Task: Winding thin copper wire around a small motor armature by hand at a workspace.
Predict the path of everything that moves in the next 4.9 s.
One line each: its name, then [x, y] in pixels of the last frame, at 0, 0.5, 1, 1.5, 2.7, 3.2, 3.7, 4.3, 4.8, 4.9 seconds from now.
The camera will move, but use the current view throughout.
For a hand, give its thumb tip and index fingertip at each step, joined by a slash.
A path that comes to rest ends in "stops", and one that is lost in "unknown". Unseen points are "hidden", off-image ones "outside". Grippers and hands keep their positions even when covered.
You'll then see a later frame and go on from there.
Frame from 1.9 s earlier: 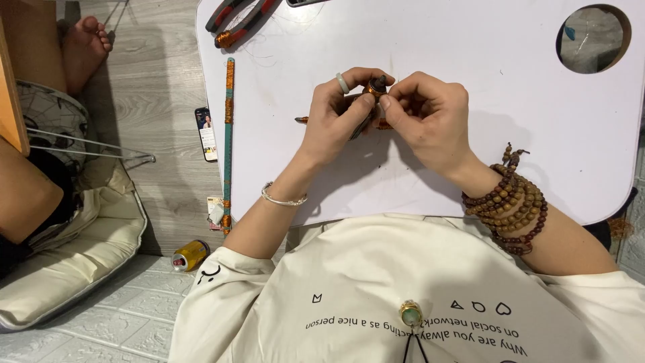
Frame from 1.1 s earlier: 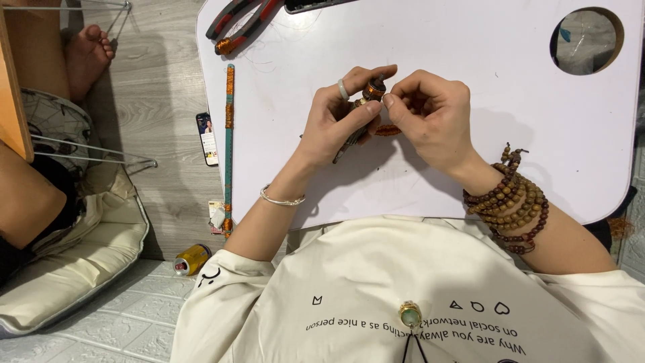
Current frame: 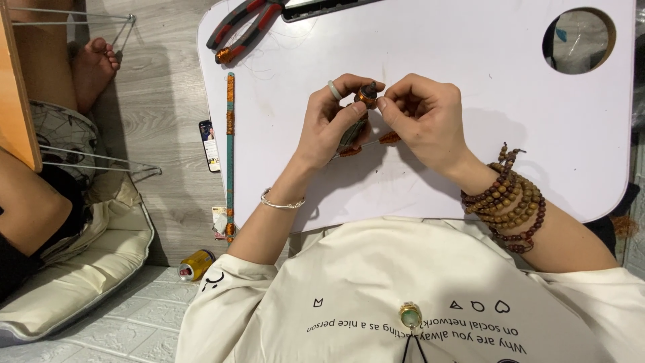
small motor armature: [359, 119] [360, 106] [364, 96] [359, 103] [356, 100] stops
thin copper wire strand: [379, 100] [381, 92] [379, 79] [373, 85] [375, 80] [375, 76] [369, 79] stops
left hand: [364, 104]/[378, 88] [372, 99]/[376, 68] [363, 78]/[380, 64] [361, 84]/[371, 79] [364, 86]/[375, 74] [364, 74]/[375, 56] [352, 72]/[371, 64] [358, 73]/[366, 71] [362, 74]/[368, 67] [364, 74]/[370, 64]
right hand: [381, 99]/[383, 109] [384, 93]/[385, 100] [380, 82]/[381, 90] [373, 90]/[373, 98] [373, 87]/[371, 94] [375, 80]/[371, 89] [369, 86]/[369, 93] [362, 91]/[364, 97] [369, 86]/[368, 93] [368, 87]/[368, 94]

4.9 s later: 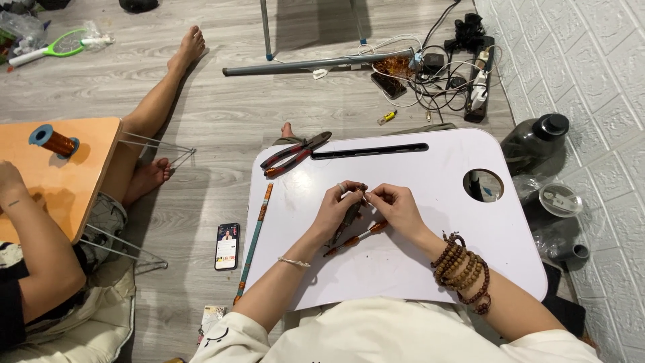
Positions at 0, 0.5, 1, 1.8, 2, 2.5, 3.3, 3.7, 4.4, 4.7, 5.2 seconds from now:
small motor armature: [353, 210] [356, 210] [355, 210] [355, 215] [355, 216] [355, 221] [357, 223] [361, 219] [359, 220] [356, 221] [355, 225]
thin copper wire strand: [366, 195] [367, 194] [366, 195] [369, 200] [369, 202] [367, 208] [369, 212] stops
left hand: [361, 193]/[364, 191] [363, 196]/[365, 186] [360, 195]/[365, 187] [363, 202]/[366, 189] [361, 202]/[365, 192] [359, 205]/[363, 203] [366, 217]/[367, 205] [365, 208]/[371, 198] [362, 214]/[369, 201] stops
right hand: [364, 198]/[364, 203] [366, 197]/[366, 202] [365, 199]/[365, 206] [368, 200]/[368, 207] [368, 203]/[369, 210] [369, 208]/[369, 215] [370, 213]/[372, 219] stops

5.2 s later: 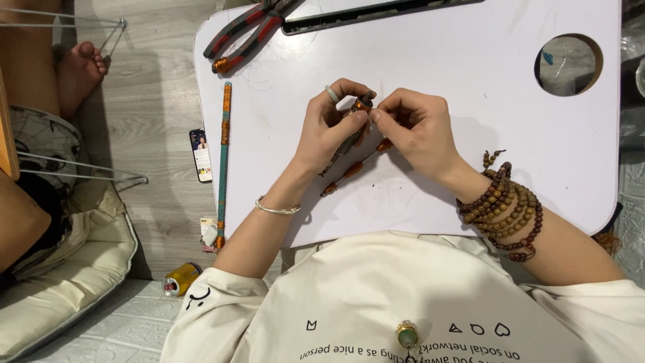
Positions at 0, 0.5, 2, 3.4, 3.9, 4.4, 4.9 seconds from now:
left hand: [364, 115]/[371, 98] [358, 109]/[374, 96] [356, 115]/[371, 100] [357, 119]/[372, 111] [359, 124]/[372, 113] [362, 123]/[372, 113] [362, 115]/[375, 102]

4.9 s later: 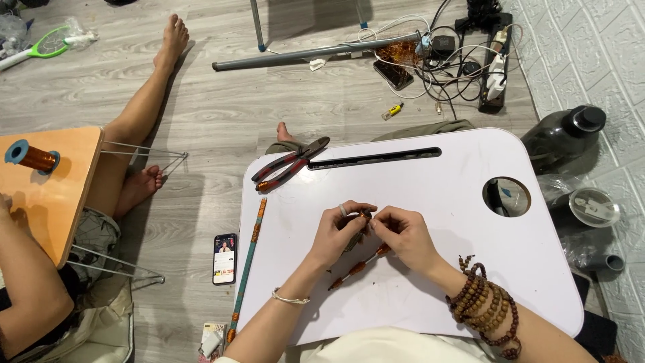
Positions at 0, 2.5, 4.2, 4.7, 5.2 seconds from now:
small motor armature: [357, 233] [346, 216] [364, 215] [365, 219] [364, 220]
left hand: [364, 220]/[372, 212] [356, 203]/[360, 198] [372, 203]/[375, 197] stops
right hand: [372, 223]/[371, 230] outside unknown

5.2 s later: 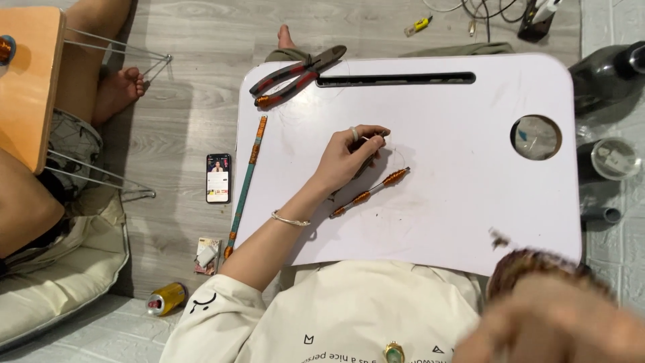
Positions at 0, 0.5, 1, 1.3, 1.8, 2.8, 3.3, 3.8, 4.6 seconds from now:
thin copper wire strand: [400, 152] [380, 134] [379, 136] [380, 136] [387, 135] [387, 136] [386, 136] [382, 138] [380, 140]
left hand: [379, 139]/[387, 132] [370, 133]/[378, 126] [367, 129]/[379, 125] [365, 131]/[380, 125] [380, 138]/[385, 117] [379, 140]/[385, 122] [375, 137]/[384, 119] [366, 137]/[383, 124] [364, 140]/[377, 131]
right hand: [504, 327]/[473, 356] [382, 140]/[382, 117] [381, 142]/[383, 139] [381, 139]/[384, 140] [386, 137]/[390, 141] [384, 136]/[388, 140] [384, 135]/[388, 138] [382, 139]/[385, 143] [379, 140]/[382, 145]

